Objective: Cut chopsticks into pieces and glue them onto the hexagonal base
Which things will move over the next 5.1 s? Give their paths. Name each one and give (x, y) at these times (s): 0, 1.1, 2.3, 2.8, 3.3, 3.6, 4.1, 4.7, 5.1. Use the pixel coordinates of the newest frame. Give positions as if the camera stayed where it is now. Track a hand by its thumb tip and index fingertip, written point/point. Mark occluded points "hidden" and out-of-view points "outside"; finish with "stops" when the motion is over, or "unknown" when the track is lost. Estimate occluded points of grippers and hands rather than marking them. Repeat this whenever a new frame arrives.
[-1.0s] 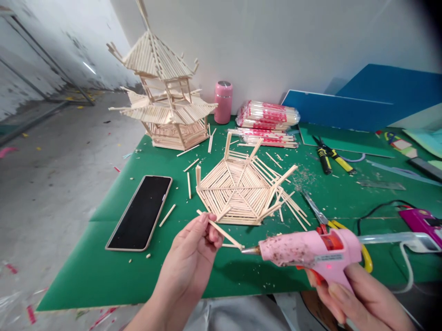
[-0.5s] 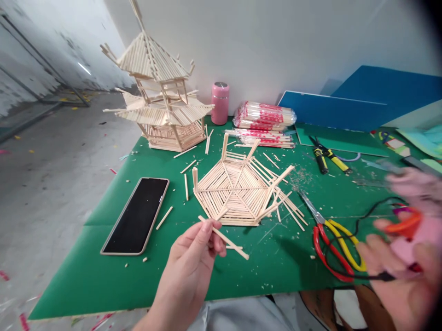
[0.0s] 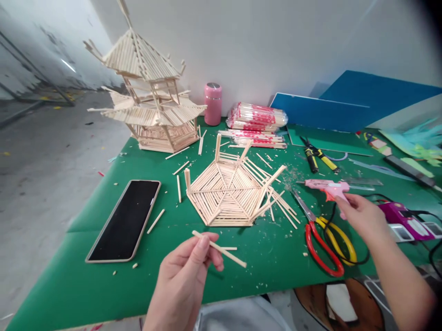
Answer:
short wooden chopstick piece: (220, 249) (263, 168) (229, 214) (230, 217) stops
left hand: (212, 236)/(219, 239) (212, 239)/(211, 226) (211, 220)/(212, 220) stops

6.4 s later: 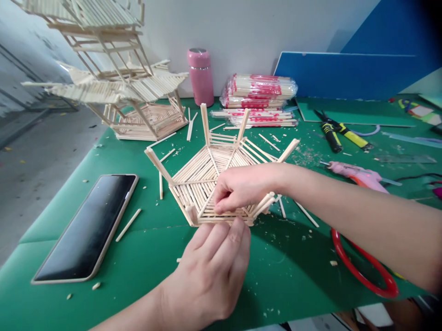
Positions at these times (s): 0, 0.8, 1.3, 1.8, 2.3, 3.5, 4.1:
left hand: (239, 258)/(252, 236) (246, 226)/(244, 225) (241, 231)/(243, 228) (237, 231)/(241, 232) (239, 232)/(243, 231) (245, 230)/(248, 225) (245, 229)/(247, 227)
right hand: (220, 209)/(230, 217) (259, 217)/(253, 214) (258, 217)/(251, 218) (257, 217)/(247, 216) stops

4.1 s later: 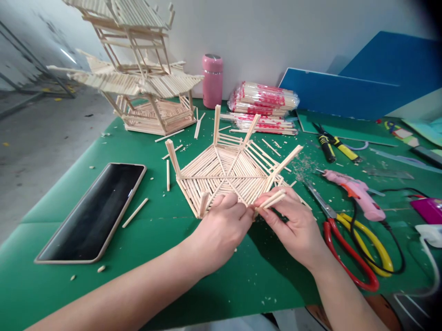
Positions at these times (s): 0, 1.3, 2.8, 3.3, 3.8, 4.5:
left hand: (248, 223)/(249, 221) (251, 215)/(248, 226) (182, 327)/outside unknown
right hand: (261, 210)/(251, 208) (261, 210)/(253, 210) outside/(175, 305) (268, 319)/(255, 313) unknown

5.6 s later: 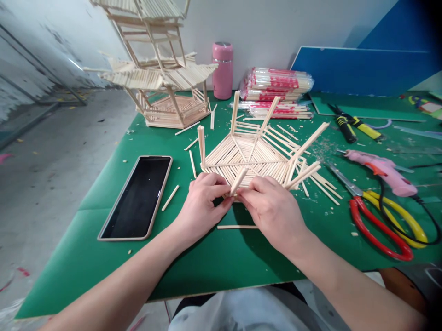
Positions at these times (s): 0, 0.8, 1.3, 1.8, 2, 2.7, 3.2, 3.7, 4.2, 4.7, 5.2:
left hand: (231, 196)/(235, 200) (238, 196)/(236, 198) (242, 197)/(240, 195) (237, 199)/(238, 189) (239, 198)/(241, 192) (232, 197)/(239, 200) (232, 197)/(240, 200) (232, 198)/(239, 200) (232, 197)/(239, 200) (232, 197)/(237, 200) (235, 201)/(236, 190)
right hand: (242, 196)/(239, 199) (301, 215)/(298, 210) (294, 203)/(289, 200) (268, 204)/(258, 198) (247, 193)/(244, 197) (243, 195)/(239, 200) (243, 194)/(238, 198) (243, 195)/(238, 198) (243, 195)/(239, 198) (243, 195)/(238, 196) (277, 221)/(269, 206)

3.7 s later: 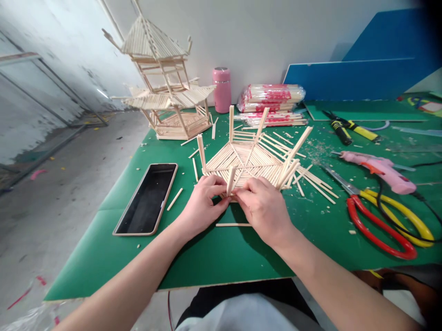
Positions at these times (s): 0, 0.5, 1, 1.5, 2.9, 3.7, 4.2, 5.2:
short wooden chopstick piece: hidden hidden hidden (251, 195) (255, 138) (244, 107) (234, 106) (229, 108)
hexagonal chopstick base with posts: (244, 167) (244, 168) (244, 167) (245, 167) (255, 130) (246, 107) (241, 106) (238, 108)
left hand: (229, 197)/(236, 199) (229, 197)/(236, 199) (229, 197)/(234, 199) (232, 200)/(233, 191) (231, 139)/(230, 141) (219, 106)/(216, 119) (208, 109)/(206, 112) (206, 109)/(206, 116)
right hand: (238, 194)/(236, 198) (239, 195)/(236, 198) (238, 194)/(235, 196) (268, 216)/(261, 202) (287, 154)/(282, 149) (277, 125)/(282, 123) (264, 126)/(270, 122) (259, 132)/(260, 112)

